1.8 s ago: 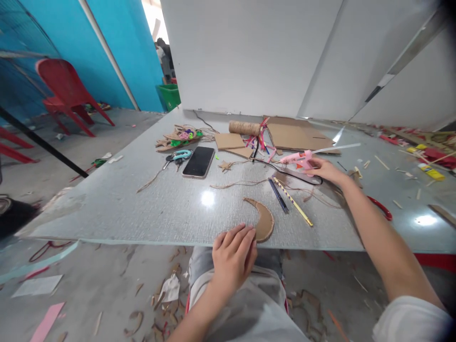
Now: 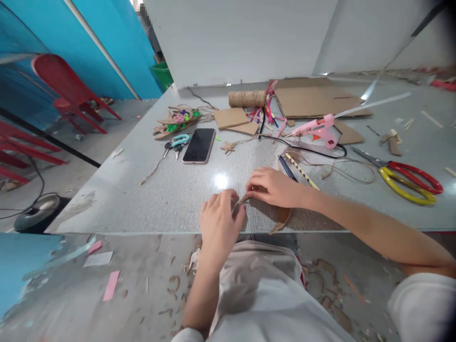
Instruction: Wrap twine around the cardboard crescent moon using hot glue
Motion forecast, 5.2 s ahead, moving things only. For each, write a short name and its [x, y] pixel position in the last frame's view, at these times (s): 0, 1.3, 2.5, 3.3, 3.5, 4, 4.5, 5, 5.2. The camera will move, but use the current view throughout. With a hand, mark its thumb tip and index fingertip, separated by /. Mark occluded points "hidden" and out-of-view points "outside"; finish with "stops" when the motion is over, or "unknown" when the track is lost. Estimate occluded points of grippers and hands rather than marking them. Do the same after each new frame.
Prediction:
cardboard crescent moon: [282, 211] [284, 207] [283, 202] [282, 202] [283, 202] [282, 204] [281, 200] [280, 204] [280, 204]
piece of jute twine: [244, 199] [249, 196] [248, 196] [244, 197] [245, 198] [244, 197] [252, 187] [268, 186] [268, 186]
left hand: [239, 203]/[236, 197] [245, 204]/[244, 204] [246, 205]/[247, 203] [243, 205]/[245, 201] [243, 205]/[245, 201] [243, 205]/[245, 200] [243, 205]/[244, 200] [234, 205]/[232, 199] [261, 219]/[266, 210]
right hand: [247, 194]/[249, 195] [253, 189]/[255, 183] [251, 193]/[250, 181] [249, 193]/[247, 186] [250, 195]/[247, 189] [249, 192]/[247, 191] [247, 180]/[244, 174] [326, 144]/[328, 138] [328, 144]/[334, 134]

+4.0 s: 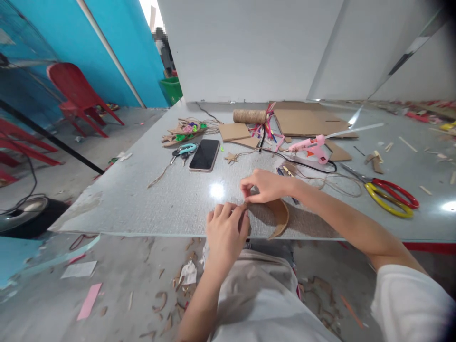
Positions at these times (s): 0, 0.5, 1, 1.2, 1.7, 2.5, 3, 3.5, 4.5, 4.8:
cardboard crescent moon: [279, 211] [279, 207] [278, 210] [278, 210] [274, 204] [270, 212] stops
piece of jute twine: [246, 203] [253, 194] [265, 193] stops
left hand: [244, 211]/[245, 207] [244, 211]/[245, 207] [236, 210]/[235, 204] [261, 223]/[266, 215] [276, 236]/[286, 228] [282, 237]/[290, 234] [280, 236]/[289, 236] [277, 189]/[276, 190] [256, 169]/[255, 178] [266, 167]/[256, 182]
right hand: [249, 199]/[248, 198] [249, 188]/[246, 182] [318, 160]/[319, 155] [319, 160]/[324, 152] [335, 151]/[341, 143] [291, 231]/[290, 230] [283, 232]/[290, 233] [277, 192]/[293, 198] [283, 178]/[278, 179] [300, 180]/[292, 184]

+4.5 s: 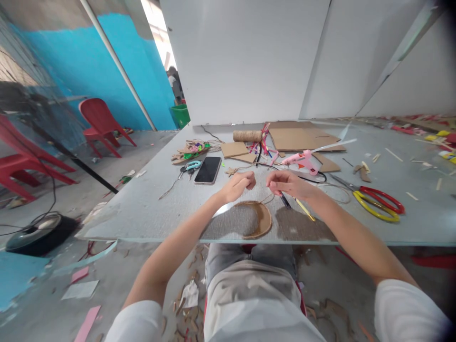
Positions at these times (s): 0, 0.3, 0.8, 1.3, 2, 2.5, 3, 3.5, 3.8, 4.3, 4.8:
left hand: [250, 180]/[249, 188] [257, 178]/[250, 191] [262, 184]/[262, 182] [264, 189]/[260, 189] [256, 181]/[248, 192] [253, 181]/[251, 186] [254, 183]/[245, 192] [252, 190]/[245, 180] [255, 186]/[242, 180] [260, 193]/[254, 196] [258, 190]/[252, 197]
right hand: [270, 186]/[268, 188] [281, 186]/[278, 190] [263, 179]/[271, 194] [262, 187]/[269, 198] [269, 178]/[278, 186] [318, 164]/[331, 162] [293, 170]/[301, 162] [294, 159]/[297, 158] [291, 159]/[296, 161] [288, 165]/[294, 165] [286, 167]/[290, 166]

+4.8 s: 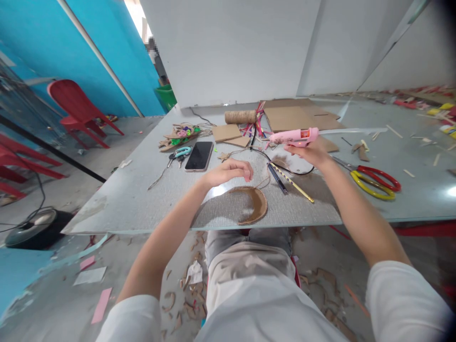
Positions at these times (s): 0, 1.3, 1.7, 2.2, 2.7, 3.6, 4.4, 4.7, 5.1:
pink hot glue gun: [300, 136] [297, 137] [297, 138] [295, 137] [292, 151] [260, 176] stops
piece of jute twine: [257, 187] [257, 187] [257, 187] [260, 188] [255, 185] [242, 187] stops
left hand: [252, 174]/[246, 182] [239, 170]/[228, 169] [248, 161]/[241, 175] [250, 197]/[261, 191] [244, 188]/[252, 182] [235, 184]/[244, 180] [232, 193]/[246, 181] stops
right hand: [282, 148]/[287, 147] [282, 149]/[291, 147] [283, 149]/[290, 147] [282, 151]/[290, 149] [282, 166]/[286, 163] [260, 181]/[268, 180] [261, 180]/[266, 180] stops

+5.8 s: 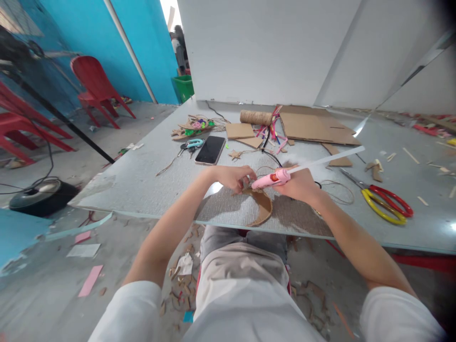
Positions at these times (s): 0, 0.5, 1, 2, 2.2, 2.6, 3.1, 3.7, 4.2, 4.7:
pink hot glue gun: [276, 179] [277, 177] [280, 176] [313, 146] [319, 139] [311, 148] stops
piece of jute twine: [250, 185] [252, 185] [253, 183] [260, 173] [262, 177] [264, 178] [259, 180] [249, 189] [241, 196] [239, 199]
left hand: [239, 192]/[254, 182] [239, 193]/[254, 183] [238, 192]/[255, 183] [237, 192]/[255, 183] [238, 193]/[255, 185] [239, 193]/[257, 183] [239, 193]/[252, 177] [238, 202]/[239, 196] [237, 208]/[236, 202] [237, 208]/[237, 202]

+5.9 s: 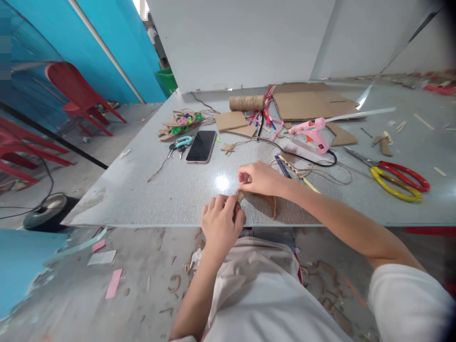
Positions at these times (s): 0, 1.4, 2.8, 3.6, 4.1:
pink hot glue gun: [313, 129] [313, 129] [316, 119] [281, 164] [279, 163]
cardboard crescent moon: [269, 200] [270, 204] [256, 193] [256, 191] [260, 191]
piece of jute twine: [239, 192] [233, 192] [265, 179] [250, 174] [250, 173]
left hand: [235, 206]/[236, 203] [233, 206]/[231, 203] [261, 172]/[259, 174] [239, 175]/[243, 175] [242, 178]/[245, 176]
right hand: [242, 187]/[241, 184] [234, 197]/[230, 192] [304, 129]/[308, 123] [278, 170]/[284, 170] [280, 168]/[284, 168]

